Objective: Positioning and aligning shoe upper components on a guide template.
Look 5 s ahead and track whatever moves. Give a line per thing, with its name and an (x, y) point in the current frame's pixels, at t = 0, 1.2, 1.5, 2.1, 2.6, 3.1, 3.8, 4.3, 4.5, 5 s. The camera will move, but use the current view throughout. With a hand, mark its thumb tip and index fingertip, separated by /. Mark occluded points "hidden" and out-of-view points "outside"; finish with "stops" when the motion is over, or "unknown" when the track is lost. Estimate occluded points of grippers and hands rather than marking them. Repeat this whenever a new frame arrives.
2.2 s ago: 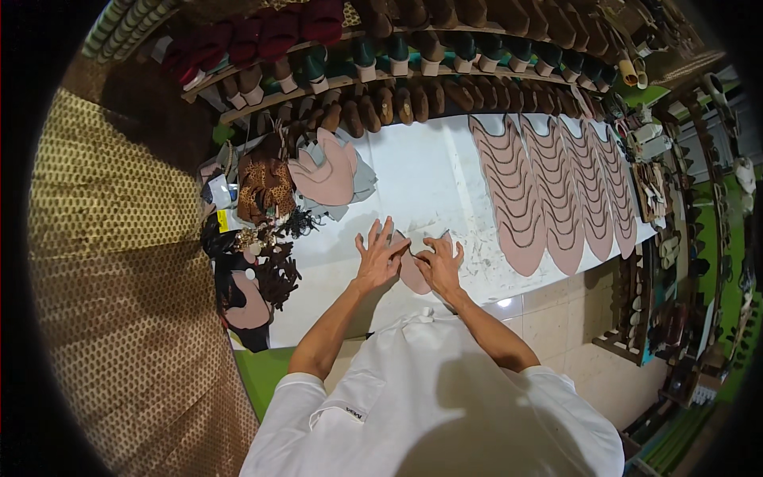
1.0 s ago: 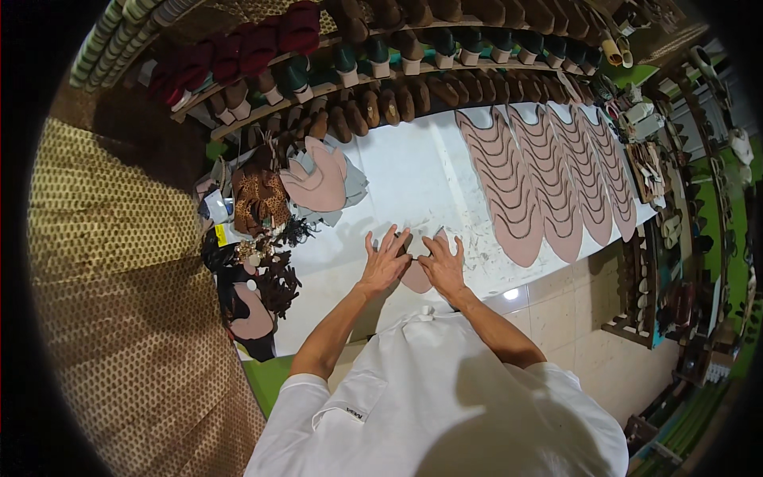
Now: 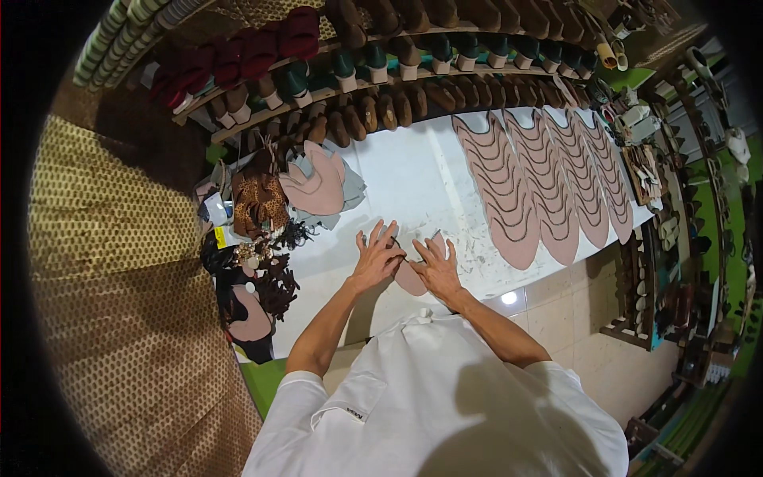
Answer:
pink shoe upper with dark trim: (412, 280) (410, 278) (409, 280) (409, 280) (411, 279) (411, 279) (417, 275) (445, 279) (477, 283) (522, 274)
left hand: (397, 261)/(404, 254) (392, 254)/(400, 243) (389, 256)/(397, 247) (390, 257)/(400, 248) (391, 257)/(399, 246) (391, 257)/(399, 247) (389, 256)/(382, 252) (404, 257)/(401, 257) (439, 262)/(436, 259) (485, 255)/(481, 256)
right hand: (417, 270)/(412, 263) (410, 268)/(408, 262) (410, 269)/(409, 262) (411, 268)/(405, 259) (411, 265)/(403, 253) (410, 266)/(405, 246) (441, 253)/(445, 251) (466, 257)/(468, 258) (496, 262)/(498, 261) (536, 248)/(538, 246)

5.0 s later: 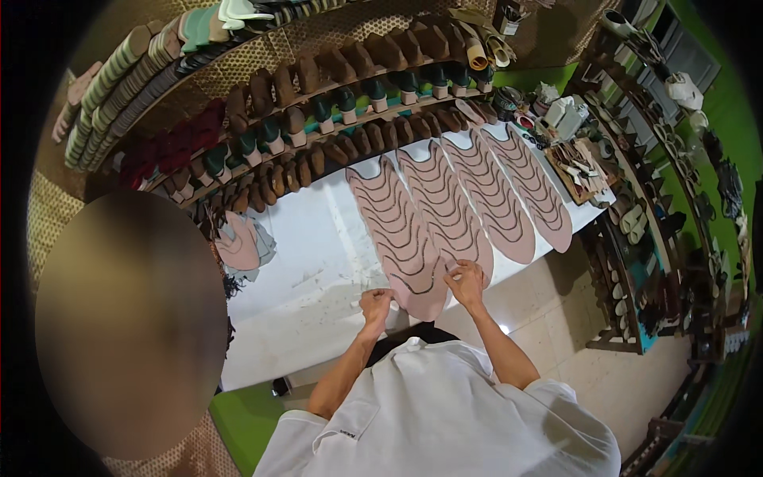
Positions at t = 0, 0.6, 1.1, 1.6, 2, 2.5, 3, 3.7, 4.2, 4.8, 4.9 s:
plain pink shoe upper: (241, 254) (241, 254) (241, 254) (241, 254) (241, 254) (241, 254) (241, 254) (239, 254) (238, 265) (308, 319) (310, 314)
left hand: (393, 292)/(392, 294) (393, 292)/(388, 290) (371, 315)/(354, 304) (355, 345)/(333, 333) (350, 347)/(328, 336) (307, 323)/(291, 312) (243, 283)/(238, 276) (237, 257)/(234, 252) (247, 298)/(247, 298) (296, 307)/(295, 305) (294, 297)/(291, 293)
right hand: (446, 278)/(451, 276) (444, 276)/(446, 266) (409, 285)/(411, 259) (392, 249)/(393, 224) (382, 228)/(384, 204) (343, 241)/(340, 227) (274, 242)/(273, 233) (257, 227)/(256, 220) (277, 280)/(276, 278) (332, 284)/(336, 281) (333, 278)/(337, 272)

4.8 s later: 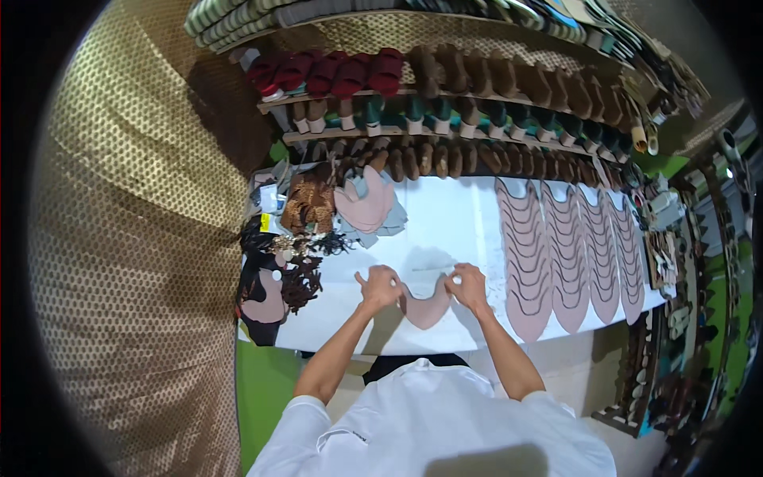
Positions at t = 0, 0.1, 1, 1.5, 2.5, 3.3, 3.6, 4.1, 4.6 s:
plain pink shoe upper: (424, 310) (427, 306) (429, 308) (419, 298) (358, 300) stops
long dark trim strip: hidden hidden hidden hidden (327, 236) (361, 255) (366, 300) (359, 330) (359, 328)
left hand: (400, 291)/(398, 289) (399, 280)/(396, 275) (366, 297)/(362, 291) (326, 261)/(326, 249) (329, 237)/(332, 232) (340, 268)/(346, 268) (341, 303)/(344, 299) (335, 334)/(335, 331) (328, 335)/(327, 333)
right hand: (448, 282)/(451, 280) (450, 276)/(454, 272) (432, 320)/(431, 309) (409, 314)/(412, 303) (329, 239)/(335, 233) (387, 245)/(391, 252) (395, 298)/(399, 302) (389, 329)/(401, 332) (398, 327)/(409, 333)

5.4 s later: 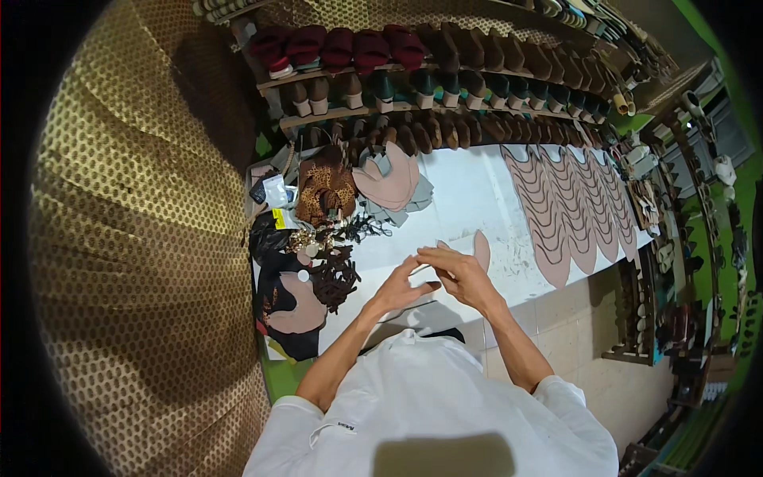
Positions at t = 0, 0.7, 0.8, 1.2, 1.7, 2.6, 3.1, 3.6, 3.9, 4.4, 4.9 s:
long dark trim strip: (427, 267) (403, 296) (401, 296) (402, 296) (402, 296) (402, 295) (401, 296) (404, 306) stops
left hand: (431, 280)/(430, 262) (380, 307)/(379, 302) (379, 308)/(378, 304) (372, 324)/(371, 316) (378, 332)/(376, 326) (376, 334)/(370, 330) (366, 311)/(365, 307) (365, 321)/(364, 319) (362, 321)/(362, 317) (357, 304)/(356, 298) (361, 234)/(351, 216)
right hand: (443, 272)/(423, 254) (427, 293)/(426, 290) (427, 294)/(426, 290) (438, 300)/(436, 292) (446, 308)/(447, 305) (441, 292)/(439, 285) (439, 289)/(438, 287) (445, 296)/(445, 295) (448, 295)/(447, 292) (393, 242)/(397, 239) (377, 213)/(378, 214)

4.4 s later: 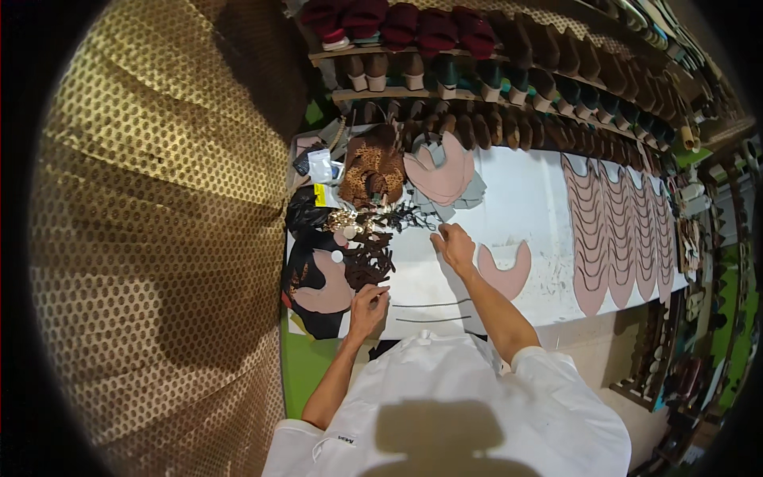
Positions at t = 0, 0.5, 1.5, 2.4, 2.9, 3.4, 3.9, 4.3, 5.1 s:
short wavy dark trim strip: hidden (420, 209) (427, 276) (419, 276) stops
short dark trim strip: hidden hidden hidden (430, 206) (446, 210) (457, 224) (440, 243) (420, 287) (418, 290)
left hand: (387, 295)/(388, 288) (404, 228)/(397, 206) (414, 282)/(415, 276) (403, 249)/(405, 240) (453, 223)/(456, 199) (443, 227)/(445, 226) (441, 249)/(437, 244) (411, 292)/(412, 288) (394, 298)/(392, 295)
right hand: (436, 237)/(441, 234) (424, 208)/(425, 207) (425, 250)/(425, 246) (438, 200)/(431, 196) (458, 198)/(450, 195) (482, 206)/(471, 213) (448, 245)/(446, 231) (432, 287)/(431, 284) (442, 290)/(444, 289)

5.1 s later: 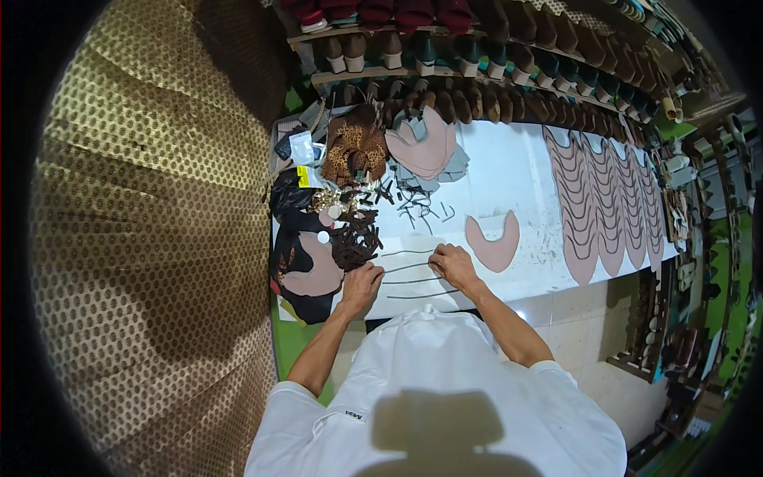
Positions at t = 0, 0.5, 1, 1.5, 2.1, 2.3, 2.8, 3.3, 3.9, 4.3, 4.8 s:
long dark trim strip: (423, 296) (423, 296) (423, 296) (423, 296) (425, 296) (425, 285) (422, 277) stops
long dark trim strip: (415, 280) (415, 280) (424, 280) (422, 277) (422, 277) (422, 277) (418, 265) stops
left hand: (383, 276)/(381, 274) (380, 281)/(381, 276) (384, 287)/(383, 283) (379, 288)/(378, 283) (389, 300)/(387, 294) (387, 291)/(385, 286) (381, 275)/(379, 270) (376, 266)/(377, 260) (379, 260)/(380, 252) (374, 280)/(381, 273) (373, 272)/(376, 265)
right hand: (431, 266)/(433, 264) (443, 274)/(442, 269) (464, 277)/(465, 272) (465, 277)/(465, 272) (463, 294)/(463, 290) (465, 282)/(466, 279) (455, 264)/(456, 262) (454, 243)/(455, 240) (442, 234)/(443, 233) (455, 241)/(456, 236) (458, 246)/(459, 242)

